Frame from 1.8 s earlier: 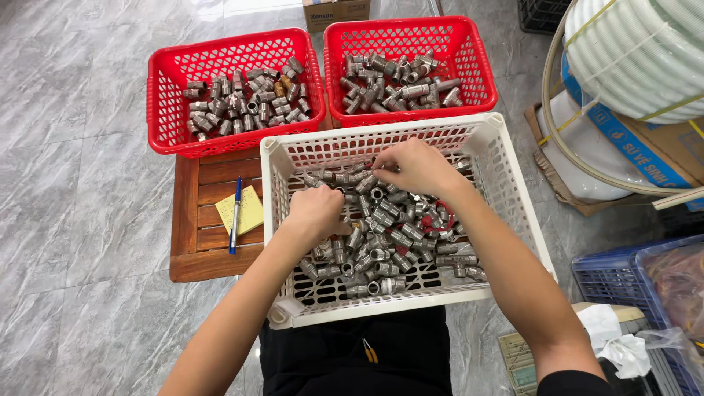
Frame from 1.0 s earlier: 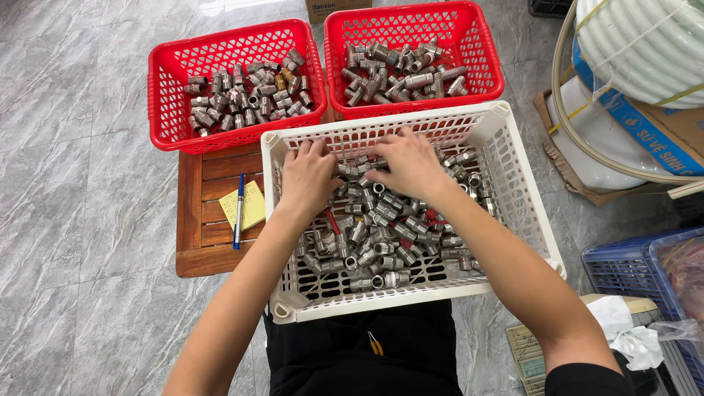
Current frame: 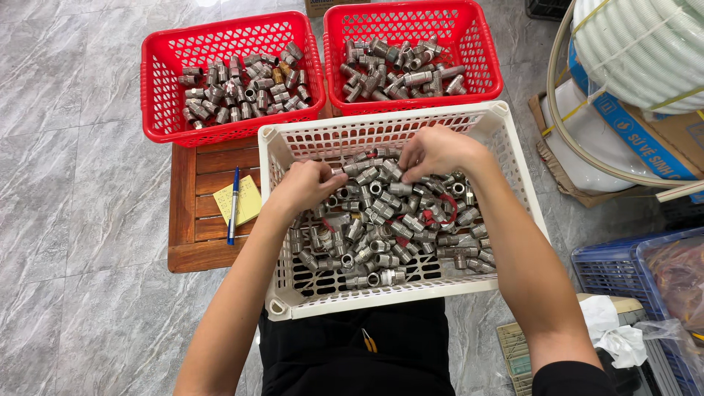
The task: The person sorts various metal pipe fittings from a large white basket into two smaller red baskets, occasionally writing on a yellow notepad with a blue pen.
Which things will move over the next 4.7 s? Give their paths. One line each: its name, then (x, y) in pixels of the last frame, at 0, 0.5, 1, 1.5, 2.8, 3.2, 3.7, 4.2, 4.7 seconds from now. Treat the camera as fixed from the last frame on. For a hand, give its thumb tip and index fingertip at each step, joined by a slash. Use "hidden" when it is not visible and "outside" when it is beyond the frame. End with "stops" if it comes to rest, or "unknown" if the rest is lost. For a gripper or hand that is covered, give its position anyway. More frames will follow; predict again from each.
metal tee pipe fitting: (458, 254) (458, 254) (458, 254) (458, 254) (458, 254) (458, 252) (459, 227) (360, 117) (390, 89)
left hand: (345, 180)/(330, 194) (346, 196)/(330, 205) (331, 174)/(321, 192) (326, 166)/(317, 194) (336, 175)/(324, 188) (338, 177)/(326, 184) (336, 176)/(325, 181) (319, 131)/(324, 120) (346, 68)/(300, 49)
right hand: (406, 182)/(402, 169) (417, 196)/(407, 183) (409, 173)/(399, 166) (454, 156)/(448, 146) (472, 198)/(476, 183) (476, 255)/(470, 245) (474, 220)/(466, 214) (385, 112)/(378, 109) (412, 91)/(406, 91)

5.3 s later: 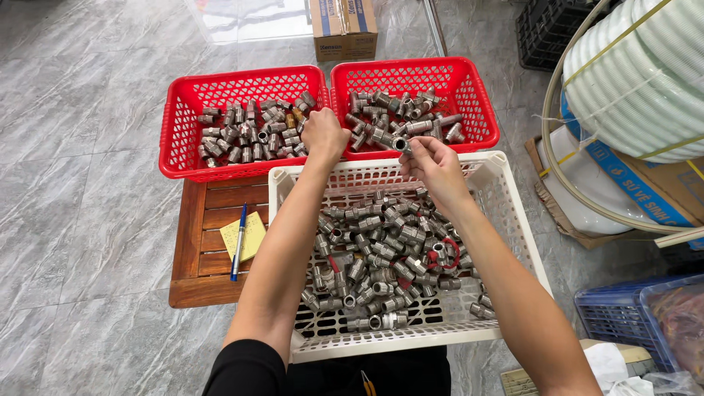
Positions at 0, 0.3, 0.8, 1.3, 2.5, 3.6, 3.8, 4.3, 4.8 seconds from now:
metal tee pipe fitting: (393, 141) (393, 144) (384, 158) (375, 163) (375, 159) (379, 163) (377, 160) (371, 167) (372, 164)
left hand: (339, 135)/(332, 127) (343, 134)/(328, 131) (361, 152)/(371, 152) (363, 156)/(367, 145) (352, 165)/(359, 142) (360, 160)/(358, 161) (360, 165)/(358, 154) (355, 158)/(364, 145) (374, 183)/(364, 138)
right hand: (413, 142)/(407, 143) (414, 144)/(407, 146) (404, 153)/(398, 156) (396, 161)/(387, 152) (394, 164)/(392, 148) (405, 151)/(387, 177) (397, 156)/(392, 170) (371, 188)/(387, 170) (370, 189)/(386, 171)

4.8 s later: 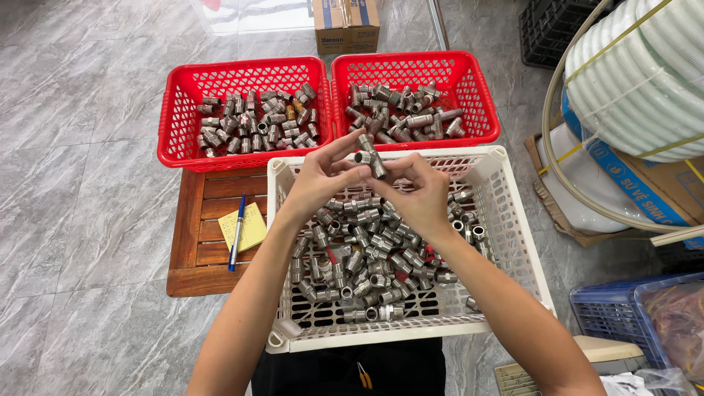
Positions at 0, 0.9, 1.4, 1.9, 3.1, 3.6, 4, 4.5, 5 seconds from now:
yellow notepad: (243, 228) (243, 228) (243, 228) (243, 228) (243, 230) (237, 223) (227, 188) (345, 196) (322, 189)
blue and silver pen: (236, 233) (236, 233) (236, 233) (236, 233) (236, 234) (237, 232) (227, 195) (350, 206) (417, 202)
metal tee pipe fitting: (370, 156) (376, 149) (449, 120) (434, 122) stops
left hand: (371, 175)/(363, 130) (361, 158)/(353, 130) (354, 159)/(357, 151) (355, 157)/(357, 153) (249, 239)/(223, 240) (246, 228)/(225, 225) (249, 194)/(230, 184) (367, 208)/(353, 183) (332, 191)/(328, 181)
right hand: (367, 181)/(384, 163) (391, 163)/(391, 141) (461, 112)/(461, 109) (492, 77)/(496, 66) (390, 160)/(389, 156) (386, 163)/(384, 160) (368, 175)/(363, 165) (373, 174)/(360, 166) (375, 174)/(382, 162)

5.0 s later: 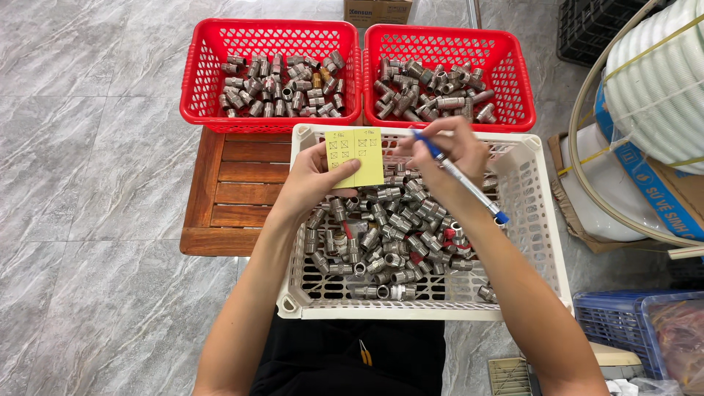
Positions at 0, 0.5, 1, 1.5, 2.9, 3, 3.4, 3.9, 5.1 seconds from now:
yellow notepad: (354, 157) (353, 163) (354, 164) (353, 164) (354, 164) (358, 168) (357, 170) (236, 190) (256, 200)
blue and silver pen: (460, 177) (412, 195) (408, 195) (406, 195) (403, 187) (389, 176) (353, 173) (236, 191) (218, 179)
left hand: (362, 162)/(357, 152) (365, 166)/(360, 156) (366, 167)/(362, 161) (365, 168)/(362, 163) (365, 163)/(362, 162) (366, 161)/(366, 167) (366, 173)/(364, 170) (242, 185)/(238, 185) (253, 160)/(238, 158)
right hand: (411, 146)/(420, 134) (368, 171)/(379, 169) (369, 169)/(379, 169) (368, 168)/(377, 171) (379, 149)/(379, 142) (383, 147)/(383, 124) (377, 150)/(370, 122) (404, 141)/(405, 121) (484, 158)/(478, 161)

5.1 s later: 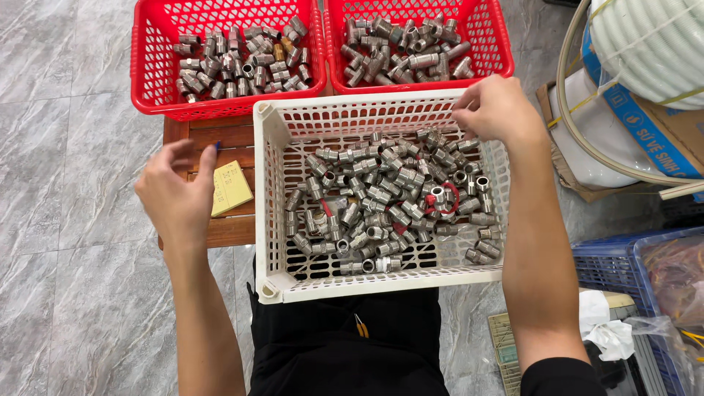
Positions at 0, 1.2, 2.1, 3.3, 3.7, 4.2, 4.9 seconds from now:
blue and silver pen: (216, 148) (216, 148) (216, 148) (216, 148) (216, 148) (216, 148) (194, 159)
short metal pipe fitting: hidden hidden (362, 104) (366, 115) (364, 109) (356, 95) (198, 74)
left hand: (212, 147)/(196, 146) (357, 127)/(360, 121) (370, 123)/(362, 96) (381, 128)/(373, 81) (374, 119)/(374, 95) (364, 108)/(359, 82) (205, 65)/(204, 63)
right hand: (460, 117)/(454, 121) (464, 181)/(475, 175) (361, 126)/(362, 85) (372, 118)/(356, 102) (378, 101)/(370, 80) (368, 112)/(370, 80) (384, 94)/(381, 76)

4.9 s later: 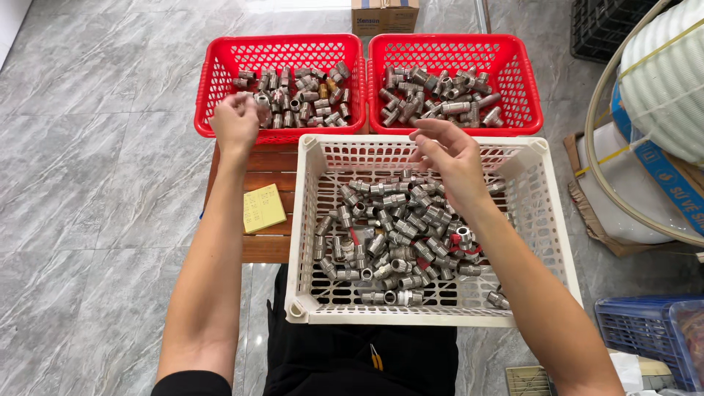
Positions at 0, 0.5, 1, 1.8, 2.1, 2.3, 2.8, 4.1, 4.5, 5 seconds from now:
yellow notepad: (262, 208) (262, 208) (259, 208) (321, 150) (387, 188) (390, 196) (383, 195) (380, 150) stops
blue and silver pen: (225, 186) (225, 183) (232, 198) (299, 121) (376, 168) (379, 173) (449, 144) (417, 200) (417, 202) (424, 200)
left hand: (259, 100)/(258, 98) (232, 194)/(216, 187) (277, 203)/(228, 213) (336, 150)/(311, 140) (390, 189)/(377, 173) (391, 199)/(379, 180) (388, 191)/(378, 180) (367, 154)/(373, 136) stops
right hand: (419, 139)/(417, 123) (413, 141)/(410, 128) (413, 141)/(408, 130) (396, 154)/(391, 138) (416, 145)/(397, 133) (404, 152)/(397, 147) (464, 114)/(473, 122) (378, 180)/(385, 179) stops

